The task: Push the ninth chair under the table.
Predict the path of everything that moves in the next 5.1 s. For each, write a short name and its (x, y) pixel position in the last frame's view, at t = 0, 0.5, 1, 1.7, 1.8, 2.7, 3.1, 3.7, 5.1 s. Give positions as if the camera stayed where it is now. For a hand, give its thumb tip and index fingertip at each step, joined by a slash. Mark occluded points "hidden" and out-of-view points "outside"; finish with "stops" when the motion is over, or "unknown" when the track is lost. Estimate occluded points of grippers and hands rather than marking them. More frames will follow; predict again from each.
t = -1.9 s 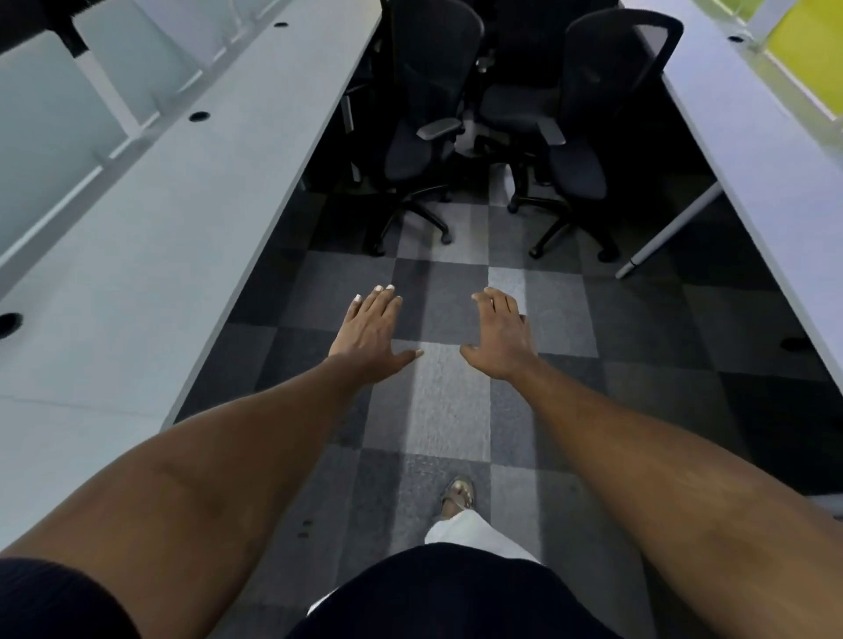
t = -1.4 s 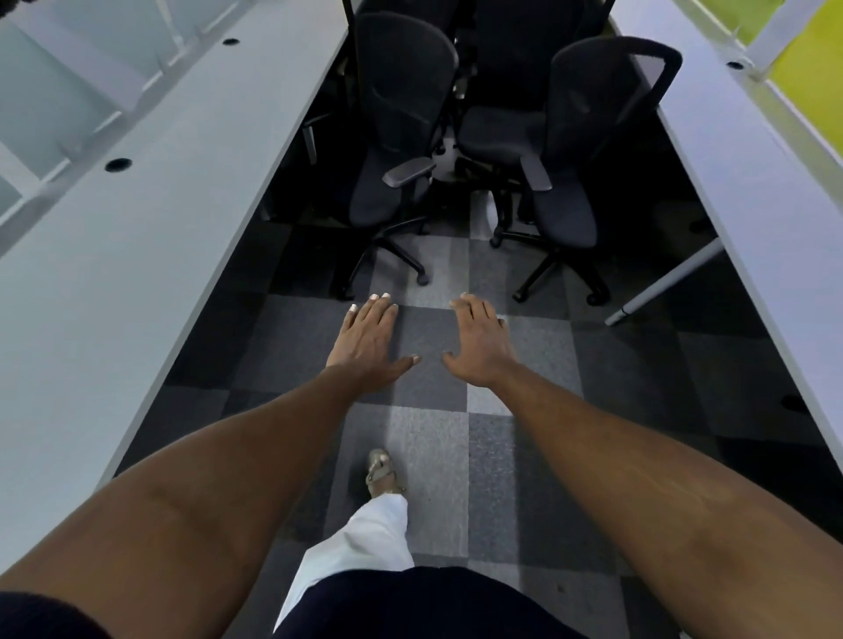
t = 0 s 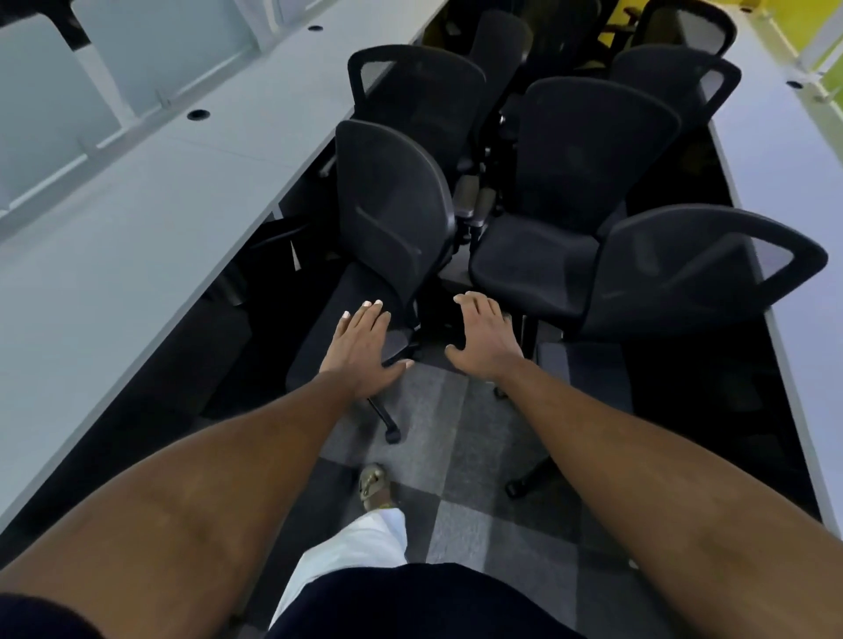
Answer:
black mesh-back office chair: (375, 270) (375, 270) (382, 273) (379, 283) (386, 282) (381, 303) (356, 326) (347, 346) (395, 440)
left hand: (409, 357)/(384, 308) (397, 238)/(374, 203) (400, 213)/(375, 185) (399, 239)/(363, 216) (400, 242)/(364, 220) (390, 310)/(389, 301) (331, 331)/(338, 322) (324, 365)/(319, 354) (474, 555)/(462, 546)
right hand: (450, 349)/(460, 299) (430, 236)/(443, 200) (430, 202)/(449, 184) (436, 211)/(448, 198) (436, 218)/(449, 206) (438, 254)/(449, 261) (444, 277)/(421, 260) (431, 314)/(419, 309) (559, 439)/(554, 445)

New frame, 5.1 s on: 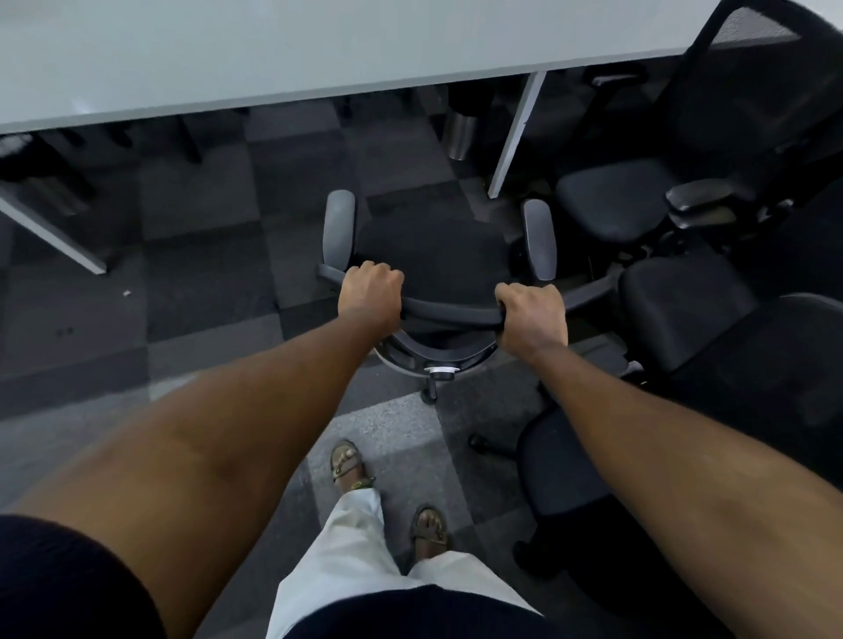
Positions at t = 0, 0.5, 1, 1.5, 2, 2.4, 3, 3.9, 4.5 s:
black mesh-back office chair: (437, 290) (433, 332) (380, 376) (265, 415) (167, 444) (95, 455) outside outside outside
left hand: (391, 303)/(391, 292) (377, 356)/(380, 344) (303, 424)/(301, 412) (164, 499)/(150, 487) (101, 550)/(66, 541) (67, 539)/(32, 529) outside outside outside
right hand: (520, 329)/(510, 316) (513, 381)/(505, 364) (445, 442)/(441, 419) (323, 467)/(311, 454) (218, 448)/(210, 444) (172, 410)/(155, 411) outside outside outside

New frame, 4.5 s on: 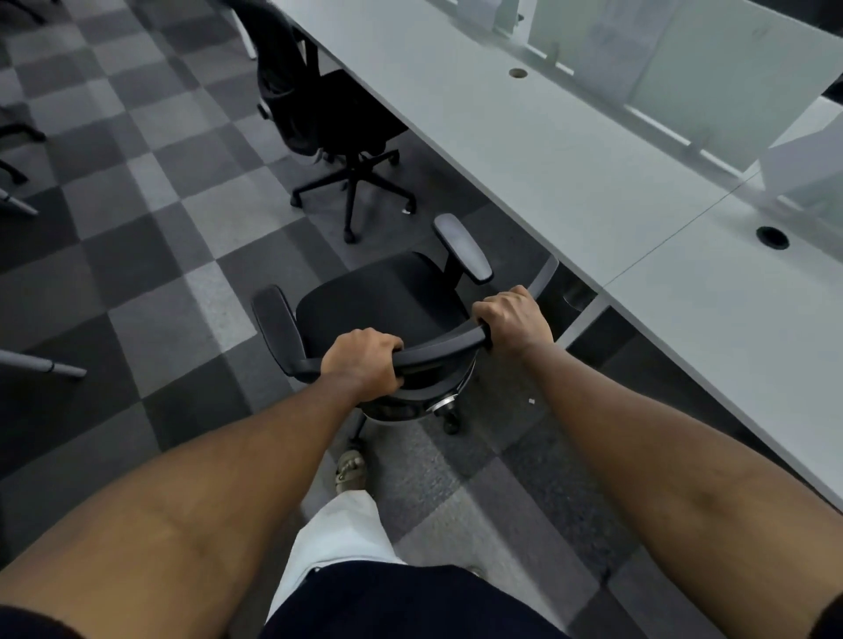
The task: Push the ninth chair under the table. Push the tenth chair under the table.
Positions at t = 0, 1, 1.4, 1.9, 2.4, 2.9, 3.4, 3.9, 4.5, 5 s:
black mesh-back office chair: (395, 336) (412, 218) (430, 204) (464, 210) (464, 213) (529, 230) (529, 230) (529, 230) hidden hidden
left hand: (402, 375)/(399, 364) (371, 192)/(379, 196) (394, 163)/(404, 168) (437, 149)/(445, 153) (439, 162)/(451, 156) (447, 201)/(495, 173) (471, 308)/(534, 297) (530, 560)/(637, 611) outside unknown
right hand: (499, 334)/(489, 333) (430, 222)/(432, 214) (440, 205)/(440, 190) (473, 191)/(478, 182) (465, 197)/(496, 177) (457, 222)/(510, 211) (449, 363)/(500, 390) (474, 631)/outside outside unknown

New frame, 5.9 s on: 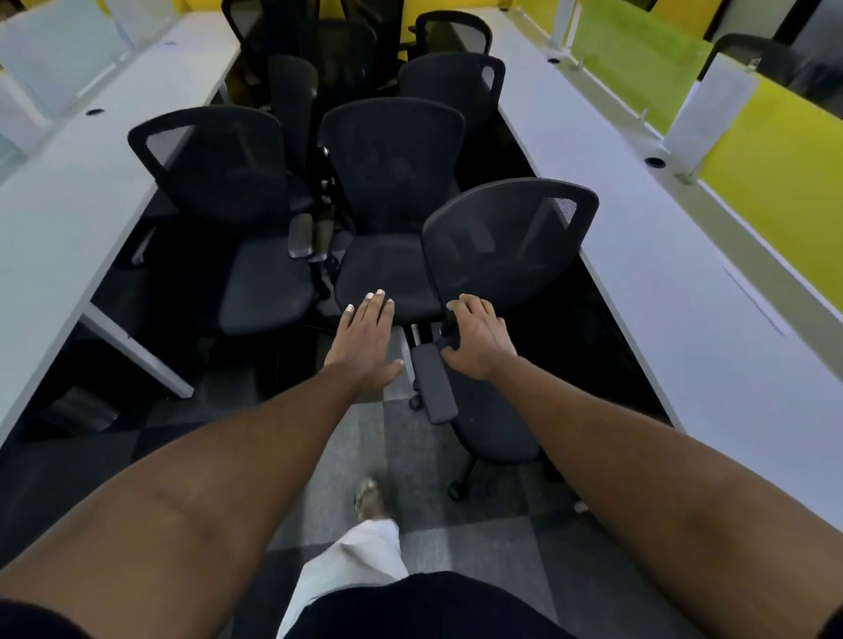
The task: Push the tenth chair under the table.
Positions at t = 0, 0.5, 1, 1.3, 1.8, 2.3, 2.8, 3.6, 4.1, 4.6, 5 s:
black mesh-back office chair: (501, 310) (501, 310) (510, 319) (510, 321) (476, 311) (477, 362) (486, 385) (438, 469) (391, 579) outside outside
left hand: (403, 351)/(386, 291) (408, 236)/(402, 194) (413, 214)/(412, 180) (417, 216)/(418, 182) (401, 235)/(402, 192) (416, 311)/(440, 265) (427, 369)/(434, 353) (288, 468)/(319, 444) (177, 581)/(221, 572) outside outside
right hand: (446, 346)/(455, 301) (441, 214)/(474, 207) (455, 205)/(503, 204) (456, 211)/(503, 204) (410, 253)/(454, 230) (448, 361)/(450, 319) (499, 401)/(497, 388) (329, 554)/(329, 537) outside outside outside

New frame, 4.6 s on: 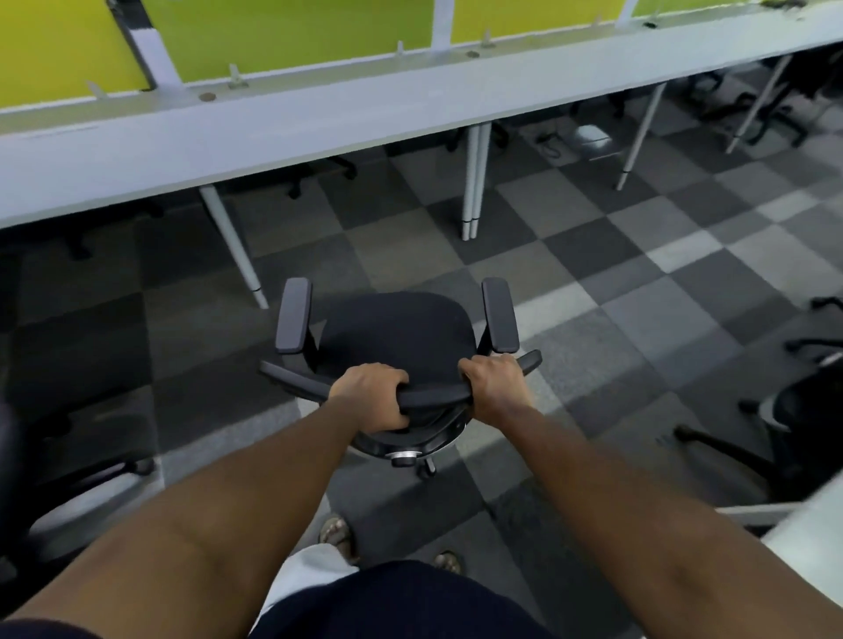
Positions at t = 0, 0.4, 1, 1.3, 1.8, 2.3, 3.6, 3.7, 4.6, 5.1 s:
black mesh-back office chair: (399, 369) (424, 351) (467, 318) (513, 278) (562, 228) (592, 177) (746, 122) (758, 116) outside outside
left hand: (409, 419)/(407, 393) (415, 401)/(420, 369) (437, 345)/(448, 325) (479, 304)/(489, 286) (535, 242)/(539, 233) (579, 192)/(585, 188) (717, 124)/(715, 124) (730, 120)/(729, 120) (822, 99)/(812, 98) outside
right hand: (478, 408)/(473, 390) (483, 410)/(481, 393) (477, 366)/(498, 358) (512, 322)/(532, 314) (564, 262)/(582, 256) (603, 212)/(619, 208) (731, 146)/(747, 141) (746, 141)/(762, 136) (838, 111)/outside outside

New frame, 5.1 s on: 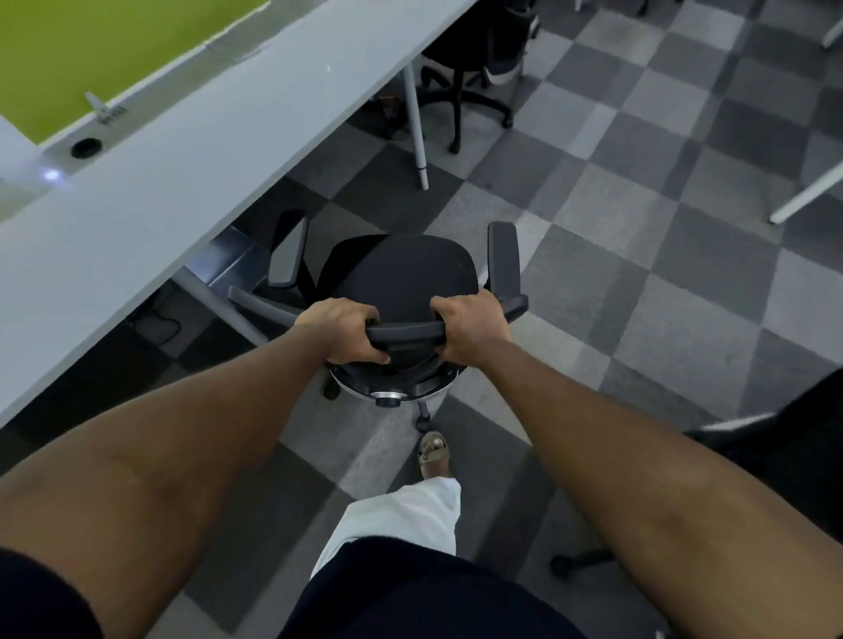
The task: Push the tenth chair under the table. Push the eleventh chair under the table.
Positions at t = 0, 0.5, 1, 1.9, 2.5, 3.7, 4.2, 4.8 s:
black mesh-back office chair: (395, 314) (391, 260) (392, 230) (374, 191) (359, 187) (330, 170) (330, 170) hidden
left hand: (391, 362)/(375, 334) (436, 253)/(408, 244) (476, 175)/(447, 177) (418, 86)/(391, 93) (386, 77)/(362, 77) (377, 121)/(324, 117) (362, 273)/(304, 300) (231, 510)/(158, 612)
right hand: (442, 345)/(447, 325) (472, 233)/(470, 214) (489, 149)/(485, 134) (427, 71)/(419, 56) (397, 63)/(389, 51) (382, 114)/(333, 85) (355, 242)/(292, 230) (212, 446)/(117, 480)

